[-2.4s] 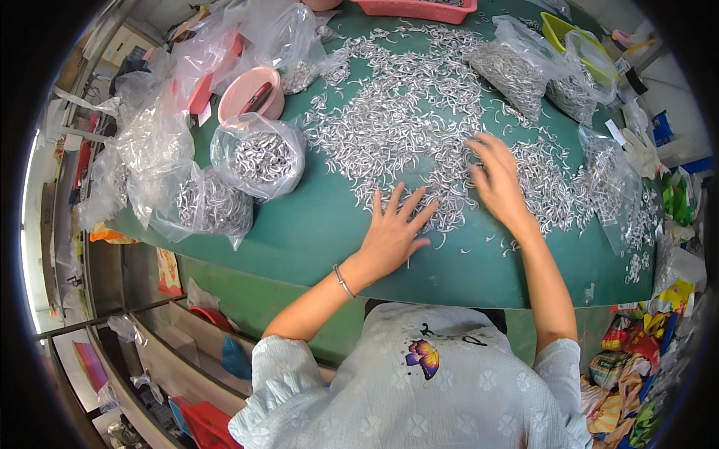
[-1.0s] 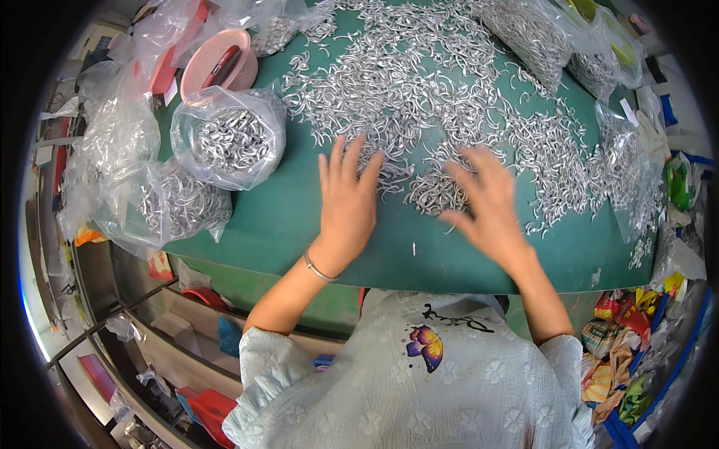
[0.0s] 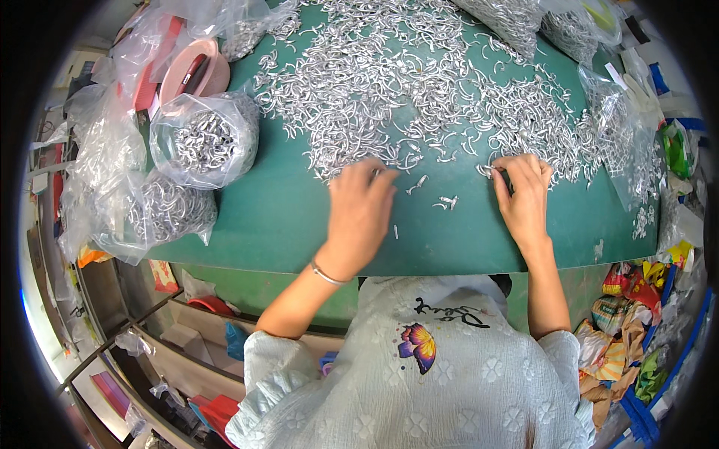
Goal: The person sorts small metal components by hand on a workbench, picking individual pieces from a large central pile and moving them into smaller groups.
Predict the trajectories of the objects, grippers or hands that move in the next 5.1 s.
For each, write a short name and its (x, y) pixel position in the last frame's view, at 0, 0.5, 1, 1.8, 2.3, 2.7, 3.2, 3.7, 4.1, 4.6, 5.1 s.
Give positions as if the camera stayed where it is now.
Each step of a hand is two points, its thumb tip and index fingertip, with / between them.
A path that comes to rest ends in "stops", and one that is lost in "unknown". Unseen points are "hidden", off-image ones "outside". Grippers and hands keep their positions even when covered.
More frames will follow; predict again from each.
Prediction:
small curved silver metal piece: (485, 169) (459, 219) (459, 246) (448, 233) (438, 226) (375, 217) (305, 208) (321, 219) stops
small curved silver metal piece: hidden hidden hidden (491, 165) (483, 213) (587, 208) stops
small curved silver metal piece: hidden hidden hidden hidden hidden hidden hidden (542, 185) (575, 207) (588, 210) hidden
left hand: (389, 191)/(396, 172) (436, 236)/(443, 210) (448, 251)/(453, 241) (435, 236)/(442, 224) (437, 232)/(438, 221) (410, 223)/(412, 214) (307, 215)/(307, 201) (455, 229)/(468, 207) (491, 208)/(509, 195) (491, 223)/(509, 210) (487, 219)/(499, 204)
right hand: (499, 173)/(498, 166) (467, 225)/(464, 218) (494, 213)/(494, 201) (494, 168)/(497, 167) (490, 225)/(491, 222) (581, 220)/(588, 213) (473, 215)/(486, 180) (536, 188)/(546, 187) (577, 212)/(579, 213) (544, 187)/(550, 183) (583, 215)/(587, 216)

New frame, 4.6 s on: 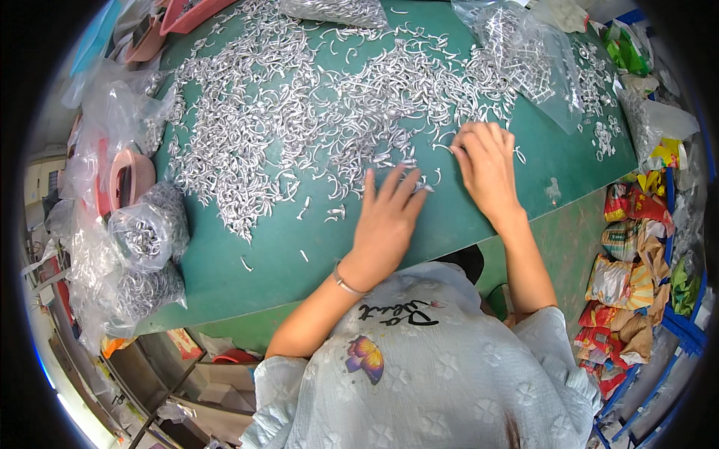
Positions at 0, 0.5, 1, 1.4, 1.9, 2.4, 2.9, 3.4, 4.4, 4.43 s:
small curved silver metal piece: hidden hidden hidden hidden (486, 142) (486, 142) (486, 142) (501, 147) (510, 171) (510, 171)
left hand: (405, 211)/(421, 190) (396, 210)/(402, 190) (408, 209)/(416, 185) (403, 203)/(408, 181) (415, 200)/(422, 178) unknown
right hand: (454, 150)/(457, 143) (518, 160)/(524, 159) (451, 155)/(458, 146) (456, 147)/(462, 143) (476, 117)/(484, 111) (497, 133)/(491, 132) (457, 202)/(461, 193) (499, 153)/(505, 156) (527, 166)/(530, 161) (526, 167)/(531, 160)

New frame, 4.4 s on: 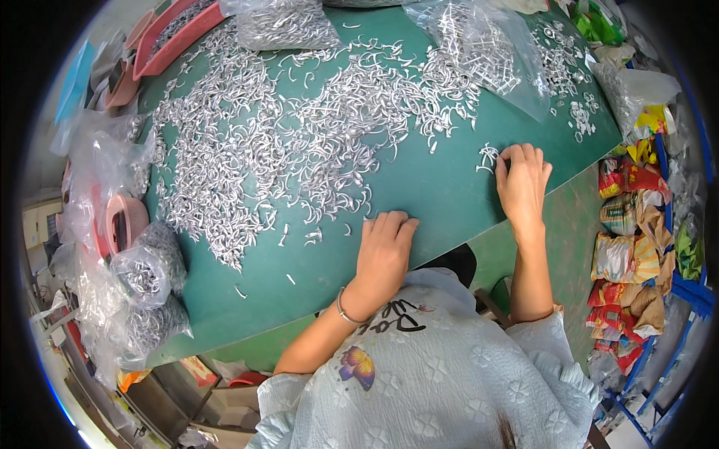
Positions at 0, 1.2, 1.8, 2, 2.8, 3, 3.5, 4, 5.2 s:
small curved silver metal piece: hidden (440, 162) (440, 162) (440, 162) (438, 165) (441, 168) (433, 178) (436, 213) (436, 213)
left hand: (406, 234)/(415, 221) (408, 234)/(416, 221) (408, 234)/(416, 222) (408, 235)/(418, 223) (409, 235)/(418, 223) (408, 235)/(417, 223) (400, 223)/(405, 210) (417, 222)/(421, 198) (401, 235)/(412, 213)
right hand: (501, 161)/(504, 154) (477, 125)/(478, 108) (453, 149)/(455, 141) (463, 138)/(467, 131) (446, 169)/(450, 158) (451, 170)/(454, 164) (434, 202)/(430, 193) (467, 134)/(475, 123) (469, 130)/(468, 127)

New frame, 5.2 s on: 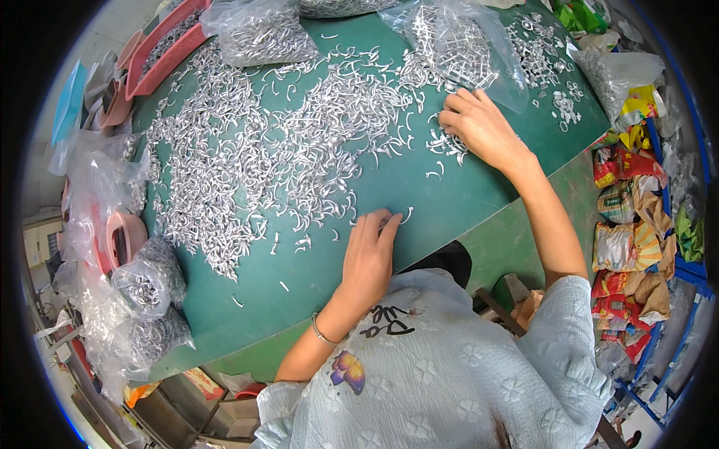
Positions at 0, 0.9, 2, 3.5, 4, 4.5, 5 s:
left hand: (389, 237)/(398, 215) (398, 231)/(405, 212) (399, 236)/(409, 220) (418, 231)/(429, 209) (406, 235)/(413, 215) (399, 237)/(406, 213) (407, 240)/(419, 213)
right hand: (450, 129)/(449, 126) (502, 131)/(507, 129) (482, 141)/(479, 126) (460, 147)/(462, 143) (505, 137)/(509, 137) (450, 142)/(456, 141) (415, 120)/(422, 119)

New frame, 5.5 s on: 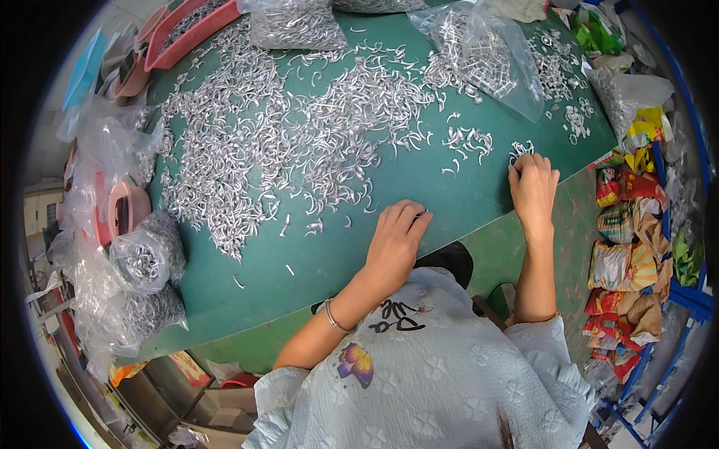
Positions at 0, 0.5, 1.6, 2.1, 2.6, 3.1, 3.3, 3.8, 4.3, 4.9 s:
left hand: (414, 237)/(427, 214) (410, 233)/(419, 217) (407, 235)/(417, 218) (405, 234)/(417, 219) (399, 241)/(411, 225) (401, 244)/(414, 229) (398, 240)/(411, 223) (373, 216)/(378, 194) (401, 236)/(403, 213) (417, 233)/(425, 212)
right hand: (512, 165)/(517, 164) (431, 137)/(435, 134) (428, 129)/(432, 126) (496, 139)/(509, 123) (404, 173)/(395, 150) (391, 158)/(384, 132) (433, 148)/(430, 138) (440, 152)/(436, 144) (443, 187)/(442, 177) (424, 175)/(424, 164)

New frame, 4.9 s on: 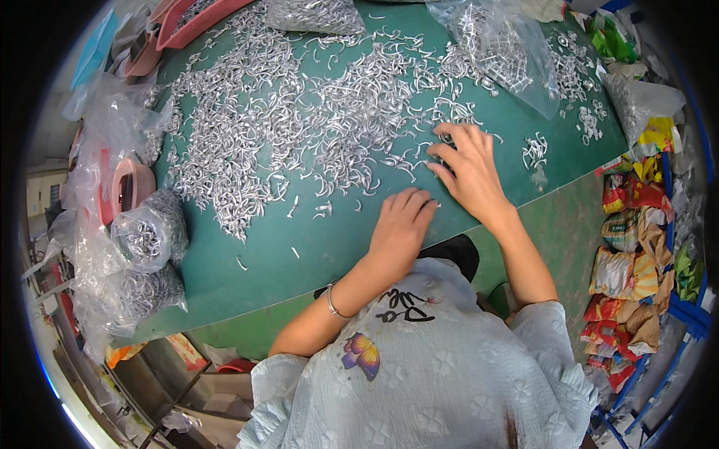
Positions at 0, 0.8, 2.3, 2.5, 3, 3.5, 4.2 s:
left hand: (426, 223)/(436, 201) (414, 229)/(421, 210) (402, 236)/(424, 215) (400, 236)/(421, 216) (400, 235)/(420, 217) (406, 233)/(430, 209) (408, 233)/(427, 217)
right hand: (437, 165)/(438, 153) (436, 174)/(438, 164) (468, 120)/(471, 113) (467, 120)/(467, 114) (465, 129)/(471, 127) (457, 158)/(461, 154) (475, 146)/(476, 142)

